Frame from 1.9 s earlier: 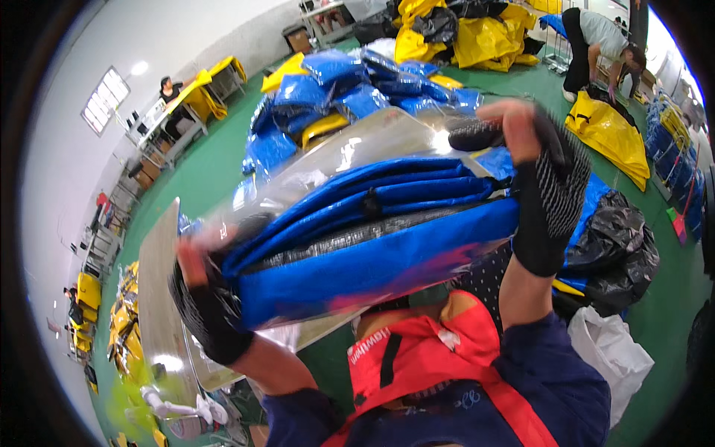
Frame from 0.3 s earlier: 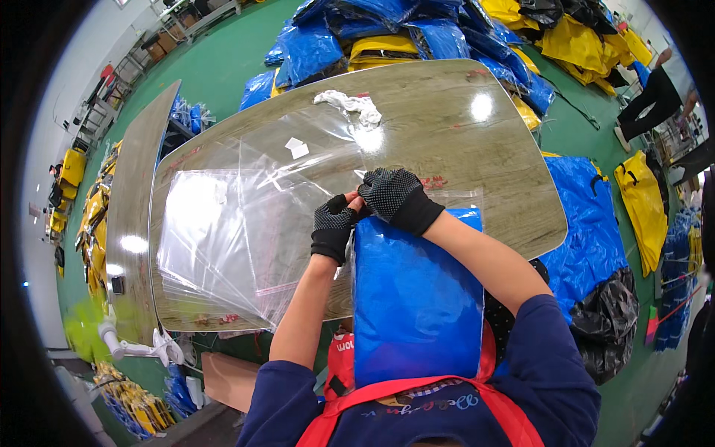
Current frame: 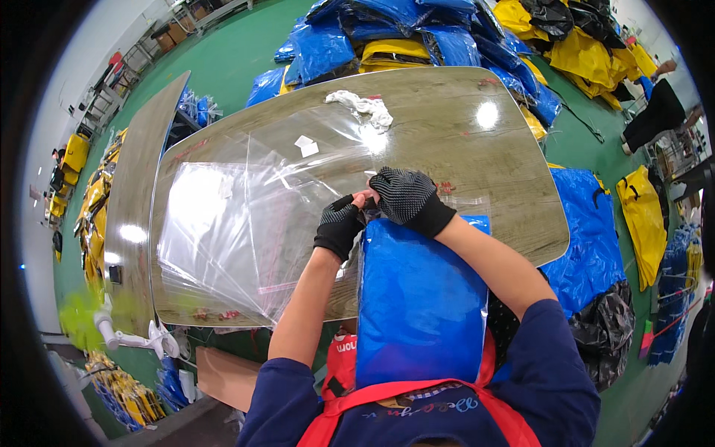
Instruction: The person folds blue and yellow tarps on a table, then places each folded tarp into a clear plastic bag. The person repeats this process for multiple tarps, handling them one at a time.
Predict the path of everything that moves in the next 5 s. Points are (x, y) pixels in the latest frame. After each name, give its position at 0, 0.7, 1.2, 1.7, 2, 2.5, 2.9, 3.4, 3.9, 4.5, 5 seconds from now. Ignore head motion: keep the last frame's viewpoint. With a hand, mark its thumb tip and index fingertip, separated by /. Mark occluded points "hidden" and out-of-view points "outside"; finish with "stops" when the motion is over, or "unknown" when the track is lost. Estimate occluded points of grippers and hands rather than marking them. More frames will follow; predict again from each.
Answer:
folded blue tarp in clear plastic bag: (422, 299) (422, 298) (428, 294) (475, 316) (466, 314) (458, 316) (463, 329) outside (344, 44) stops
blue tarp with black end: (583, 251) (583, 251) (583, 251) (583, 251) (583, 251) (583, 251) (583, 251) (583, 251) (578, 266) (559, 261) (406, 228)
left hand: (362, 197)/(371, 193) (358, 196)/(364, 195) (366, 186)/(375, 191) (337, 240)/(355, 231) (348, 282)/(371, 275) (467, 259)/(436, 214) (444, 314)/(431, 256) (301, 13)/(295, 9) (561, 220)/(562, 212) (383, 12)/(447, 58) (221, 208)/(210, 176)
right hand: (373, 198)/(375, 190) (438, 133)/(443, 129) (491, 185)/(484, 193) (566, 212)/(546, 208) (547, 246)/(532, 249) (536, 259)/(524, 259) (471, 297)/(481, 251) (539, 257)/(546, 258) (534, 241)/(530, 241) (398, 394)/(366, 368) (337, 322)/(335, 295)

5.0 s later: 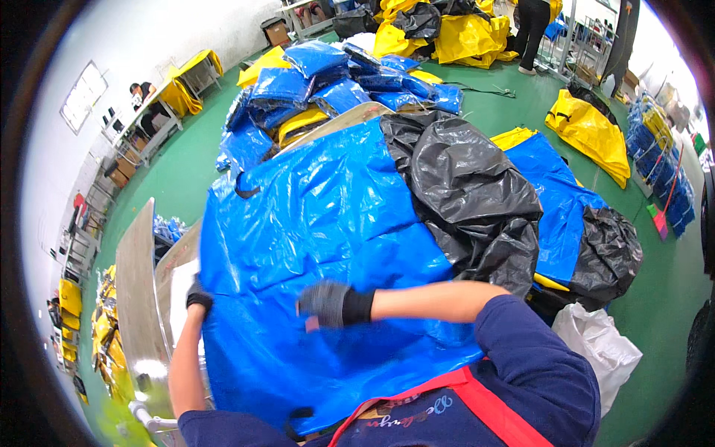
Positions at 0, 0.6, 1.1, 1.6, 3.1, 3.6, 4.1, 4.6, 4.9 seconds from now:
blue tarp with black end: (352, 251) (348, 246) (342, 243) (333, 240) (328, 255) (302, 274) (337, 252) (360, 237) (359, 223)
left hand: (211, 294)/(195, 273) (301, 269)/(286, 247) (433, 235)/(432, 207) (441, 234)/(438, 205) (318, 249)/(302, 226) (158, 370)/(150, 372) (314, 238)/(295, 215) (368, 245)/(353, 215) (329, 193)/(315, 182)
right hand: (315, 332)/(307, 313) (448, 141)/(458, 137) (411, 143)/(422, 136) (405, 146)/(409, 135) (407, 285)/(384, 275) (419, 278)/(405, 274) (420, 285)/(407, 277) (412, 165)/(424, 139) (421, 105)/(424, 101)

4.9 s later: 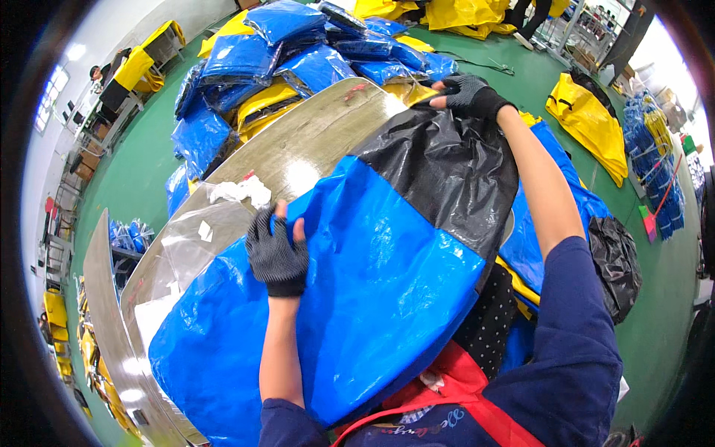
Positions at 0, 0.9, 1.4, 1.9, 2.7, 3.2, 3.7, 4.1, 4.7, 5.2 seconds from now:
blue tarp with black end: (352, 274) (362, 295) (351, 308) (308, 321) (347, 297) (369, 294) (360, 290) (319, 320) (272, 348) (279, 329)
left hand: (307, 227)/(287, 210) (338, 281)/(330, 244) (413, 277)/(422, 248) (206, 407)/(205, 390) (233, 335)/(200, 306) (358, 315)/(335, 270) (436, 274)/(420, 232) (440, 275)/(418, 232) (307, 340)/(281, 304) (187, 359)/(171, 364)
right hand: (440, 96)/(442, 88) (427, 255)/(412, 202) (447, 316)/(464, 305) (409, 210)/(425, 196) (402, 224)/(423, 198) (498, 199)/(502, 188) (506, 168)/(521, 158) (436, 274)/(429, 246) (321, 373)/(300, 347) (306, 359)/(275, 326)

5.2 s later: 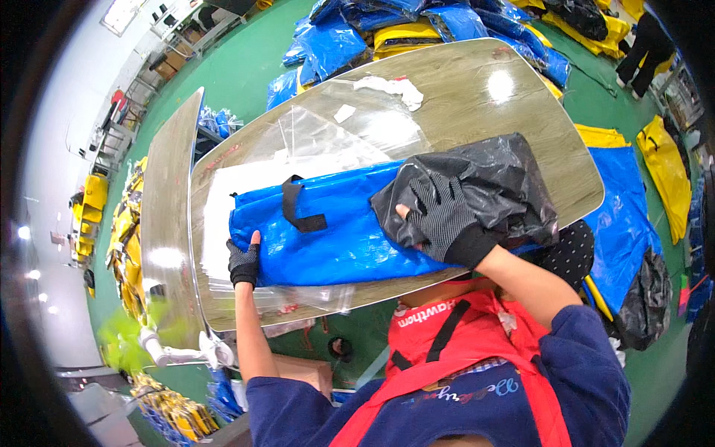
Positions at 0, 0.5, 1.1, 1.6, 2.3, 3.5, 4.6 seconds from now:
blue tarp with black end: (385, 218) (365, 216) (460, 200) (456, 207) (543, 158) (534, 234) (439, 300)
clear plastic bag: hidden hidden hidden hidden (367, 164) (403, 205) (383, 201)
left hand: (258, 232)/(232, 237) (206, 246)/(223, 239) (514, 174)/(488, 144) (503, 163)/(516, 136) (511, 213)/(484, 184) (413, 236)/(405, 204) (409, 249)/(407, 221)
right hand: (412, 248)/(398, 204) (369, 223)/(367, 188) (379, 256)/(378, 222) (515, 183)/(514, 161) (581, 190)/(576, 179) (575, 269)/(578, 245) (508, 252)/(505, 250)

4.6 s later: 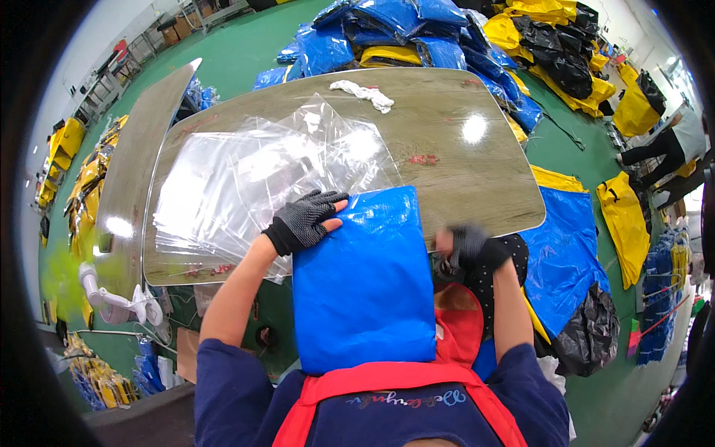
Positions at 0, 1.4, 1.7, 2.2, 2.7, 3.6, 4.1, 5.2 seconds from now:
blue tarp with black end: (363, 279) (358, 267) (368, 270) (396, 275) (397, 274) (408, 281) (396, 280) (393, 276)
clear plastic bag: (324, 162) (337, 153) (365, 170) (390, 174) (407, 189) (420, 215) (407, 253) (406, 218)
left hand: (341, 222)/(345, 201) (297, 226)/(282, 202) (318, 280)/(319, 263) (330, 244)/(326, 238) (338, 258)/(343, 245) (355, 264)/(353, 249) (348, 349)/(355, 303) (353, 253)/(351, 232)
right hand: (436, 247)/(434, 248) (379, 204)/(381, 188) (417, 291)/(413, 267) (460, 231)/(462, 234) (445, 253)/(433, 245) (464, 241)/(443, 241) (438, 318)/(435, 315) (441, 271)/(431, 264)

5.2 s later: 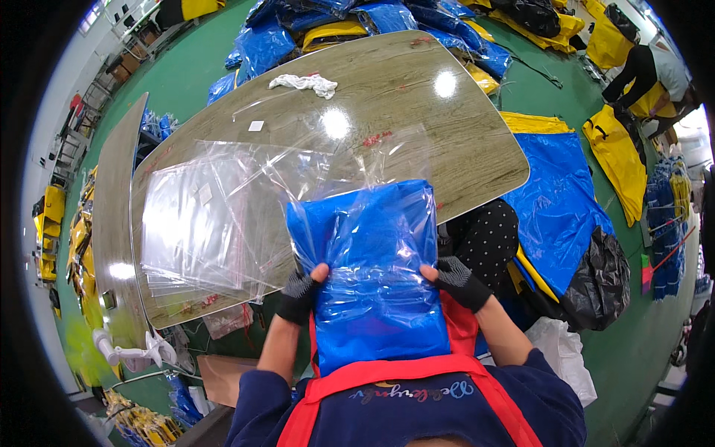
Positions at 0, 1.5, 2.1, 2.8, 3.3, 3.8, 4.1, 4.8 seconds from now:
blue tarp with black end: (371, 274) (400, 254) (459, 187) (476, 57) (468, 73) (510, 145) (459, 116) (505, 196)
clear plastic bag: (363, 218) (393, 233) (438, 161) (472, 41) (465, 58) (504, 142) (441, 117) (509, 188)
left hand: (322, 260)/(322, 233) (366, 326)/(348, 277) (448, 233)/(485, 144) (486, 226)/(477, 180) (454, 207)/(445, 173) (479, 193)/(484, 92) (502, 202)/(473, 112) (415, 227)/(386, 125)
right hand: (420, 261)/(412, 250) (461, 312)/(462, 274) (486, 258)/(510, 228) (579, 170)/(552, 133) (566, 178)/(537, 142) (533, 168)/(565, 134) (543, 161)/(554, 138) (535, 218)/(609, 143)

